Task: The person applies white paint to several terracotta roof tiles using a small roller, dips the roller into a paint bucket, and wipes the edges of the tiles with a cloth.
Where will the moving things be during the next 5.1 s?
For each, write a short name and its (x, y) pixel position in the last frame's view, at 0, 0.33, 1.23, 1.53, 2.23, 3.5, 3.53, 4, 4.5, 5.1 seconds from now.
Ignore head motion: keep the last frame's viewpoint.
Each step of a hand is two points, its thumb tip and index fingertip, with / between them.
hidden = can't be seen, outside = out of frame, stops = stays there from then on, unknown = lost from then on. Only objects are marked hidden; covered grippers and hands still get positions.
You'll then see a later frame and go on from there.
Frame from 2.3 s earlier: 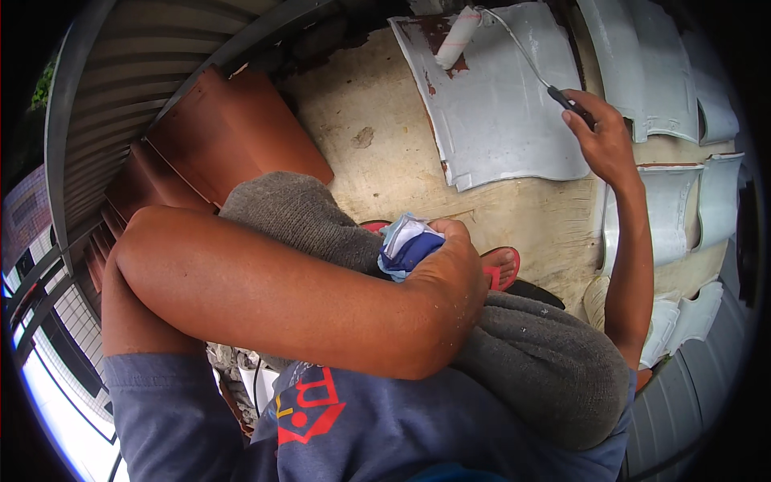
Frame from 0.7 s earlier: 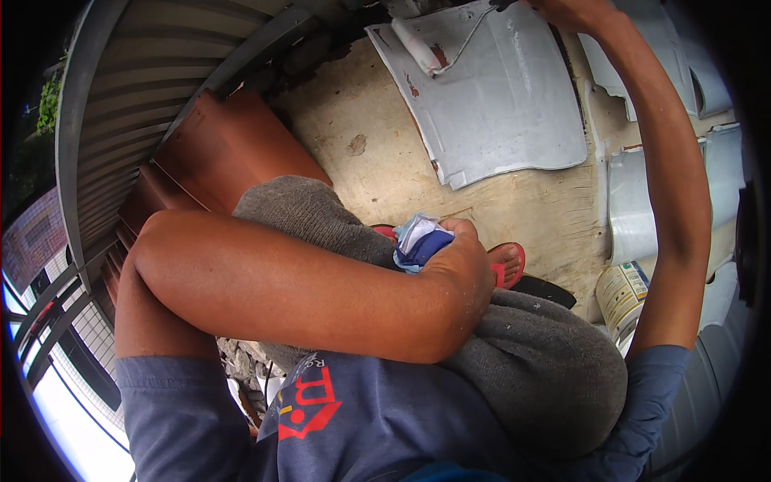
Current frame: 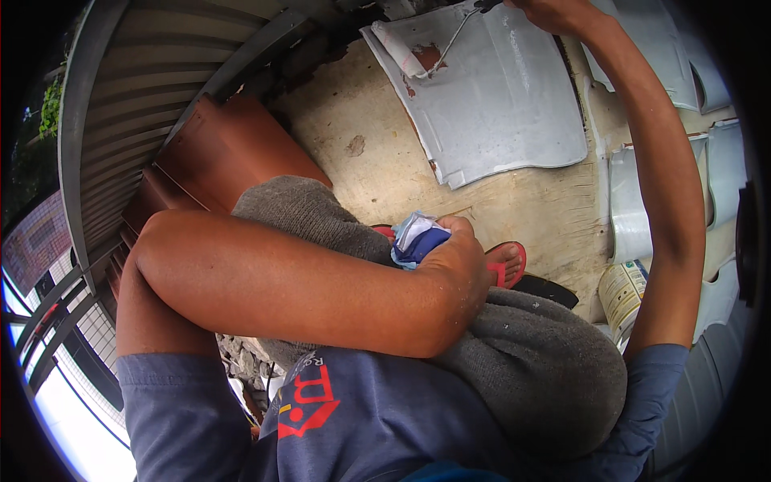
small paint roller: (438, 63) (452, 69) (465, 92) (467, 100) (554, 149) (462, 199) (463, 196) (414, 132) (520, 127) (582, 185)
blue and white cloth: (418, 241) (413, 239) (416, 239) (413, 237) (408, 236) (406, 250) (407, 249) (398, 243) (406, 240) (414, 200)
left hand: (442, 303)/(438, 288) (438, 301)/(434, 284) (438, 302)/(434, 284) (435, 300)/(431, 284) (426, 297)/(420, 283) (429, 306)/(424, 285) (428, 306)/(423, 286) (426, 299)/(423, 281) (428, 297)/(427, 283) (430, 276)/(427, 264)
right hand: outside (535, 15)/(514, 9) (543, 45)/(527, 42) (551, 53)/(537, 54) (662, 137)/(646, 115) (544, 212)/(535, 195) (544, 213)/(535, 196) (504, 169)/(501, 150) (538, 216)/(533, 212) (571, 265)/(560, 272)

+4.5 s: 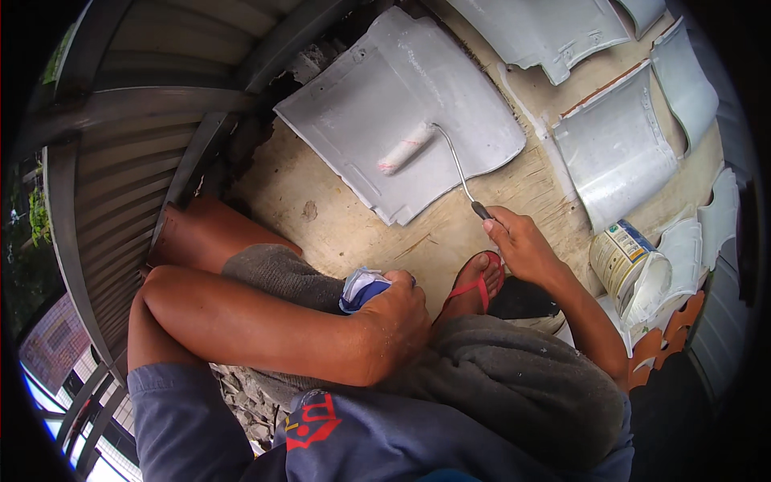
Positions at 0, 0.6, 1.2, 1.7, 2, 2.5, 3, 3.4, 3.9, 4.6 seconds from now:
small paint roller: (448, 142) (530, 174) (521, 113) (419, 3) (450, 43) (533, 155) (542, 224) (572, 191) (532, 140) (495, 132)
blue and white cloth: (364, 289) (359, 253) (341, 228) (302, 242) (315, 243) (334, 244) (321, 240) (323, 235) (304, 254) hidden
white-painted roof tile: (400, 114) (400, 114) (400, 114) (400, 114) (400, 114) (395, 129) (412, 129) (406, 120) (397, 116) (397, 116)
left hand: (396, 334)/(394, 321) (395, 315)/(390, 304) (371, 296)/(367, 282) (346, 292)/(342, 286) (327, 257)/(323, 253) (351, 223)/(361, 201) (335, 204)/(345, 207) (338, 198)/(344, 206) (351, 306)/(366, 302) unknown
right hand: (490, 223)/(487, 219) (542, 256)/(534, 266) (553, 194)/(549, 207) (478, 58)/(488, 70) (500, 116)/(503, 114) (537, 246)/(533, 243) (541, 282)/(543, 275) (547, 265)/(544, 262) (555, 207)/(540, 218) (503, 185)/(485, 202)

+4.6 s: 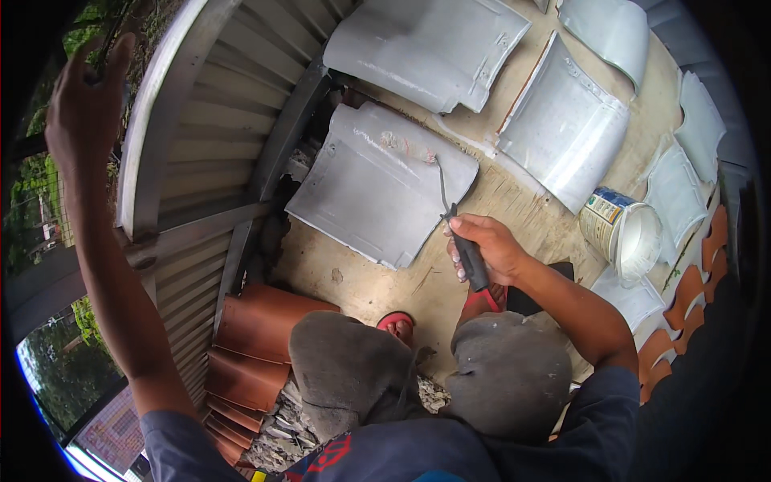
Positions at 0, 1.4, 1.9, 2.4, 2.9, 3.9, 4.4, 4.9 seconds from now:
small paint roller: (441, 181) (425, 245) (388, 287) (429, 221) (423, 174) (372, 170) (330, 228) (333, 231)
left hand: (143, 44)/(110, 47) (204, 47)/(168, 39) (214, 67)/(177, 42) (217, 67)/(178, 43) (206, 58)/(176, 37) (210, 52)/(179, 33) (208, 59)/(178, 42) (205, 58)/(180, 43)
right hand: (458, 217)/(452, 234) (401, 271)/(393, 278) (358, 314)/(349, 324) (392, 249)/(381, 260) (394, 201)/(386, 212) (328, 199)/(330, 211) (299, 264)/(304, 272) (329, 283)/(338, 279)

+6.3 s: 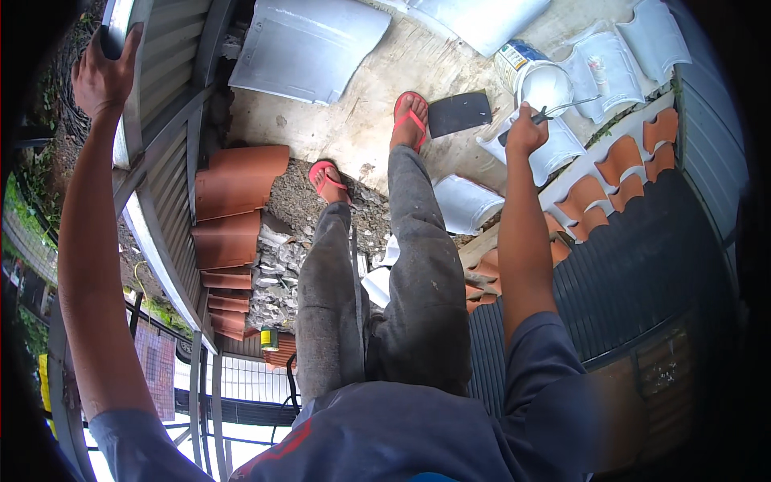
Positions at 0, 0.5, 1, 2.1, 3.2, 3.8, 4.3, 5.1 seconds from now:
small paint roller: (576, 104) (563, 79) (587, 85) (345, 154) (297, 245) (297, 261) (302, 245) (267, 292)
blue and white cloth: hidden hidden hidden hidden (173, 292) (166, 273) (164, 273) (256, 189)
paint bucket: (532, 78) (532, 78) (528, 97) (336, 164) (336, 157) stops
right hand: (523, 103)/(524, 110) (531, 95)/(532, 102) (563, 110)/(564, 117) (340, 191)/(347, 188) (281, 241)/(280, 231) (271, 254)/(272, 249) (269, 236)/(272, 227) (256, 285)/(249, 276)

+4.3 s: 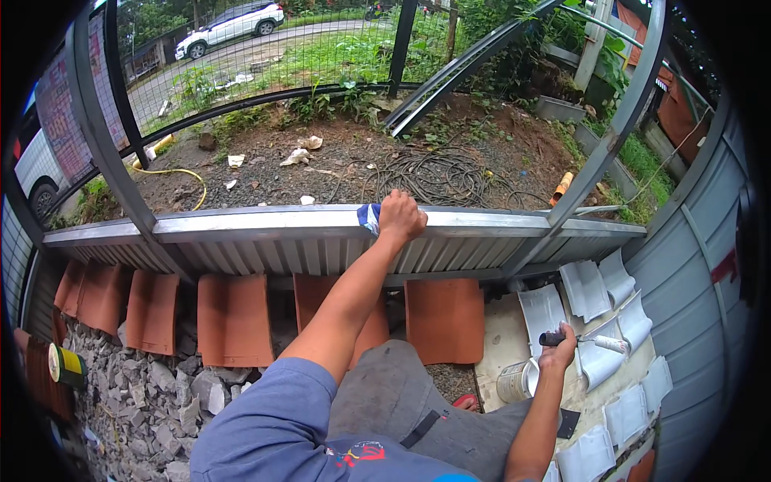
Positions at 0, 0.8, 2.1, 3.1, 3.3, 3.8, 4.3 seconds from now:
small paint roller: (585, 340) (582, 320) (586, 332) (596, 366) (598, 373) (601, 384) (583, 404)
blue and white cloth: (369, 218) (435, 348) (445, 290) (480, 282) (480, 324) (493, 313) (458, 366)
left hand: (421, 212)/(409, 208) (438, 333)/(429, 320) (442, 311)/(447, 287) (471, 295)/(476, 282) (479, 312)/(487, 311) (483, 309)/(483, 306) (457, 362)/(457, 355)
right hand: (566, 323)/(565, 326) (562, 318)/(561, 312) (578, 349)/(568, 345) (603, 376)/(599, 372) (604, 383)/(600, 380) (605, 396)/(602, 393) (596, 385)/(595, 384)

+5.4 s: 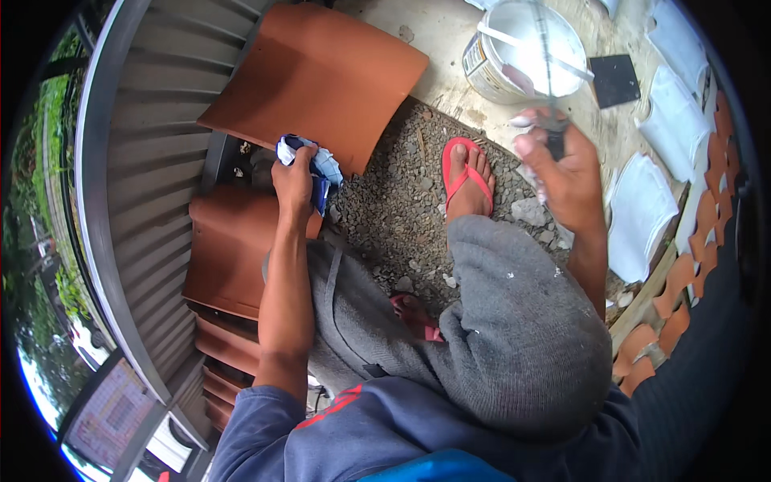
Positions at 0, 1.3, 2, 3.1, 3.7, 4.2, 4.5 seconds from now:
small paint roller: (548, 72) (461, 81) (454, 99) (454, 141) (452, 155) (445, 164) (444, 163)
blue and white cloth: (313, 166) (312, 172) (316, 165) (328, 153) (338, 147) (338, 142) (343, 142)
terracotta roof tile: (316, 84) (331, 73) (327, 69) (327, 61) (335, 64) (336, 69) (341, 68)
left hand: (313, 147)/(316, 150) (301, 140)/(304, 142) (300, 127)/(304, 126) (300, 117)/(312, 111) (320, 111)/(328, 107) (316, 106)/(328, 102) (328, 108)/(336, 104)
right hand: (520, 141)/(519, 118) (458, 84)/(439, 99) (456, 134)/(447, 142) (487, 173)/(474, 186) (494, 184)/(482, 199) (489, 189)/(481, 202) (484, 192)/(477, 203)

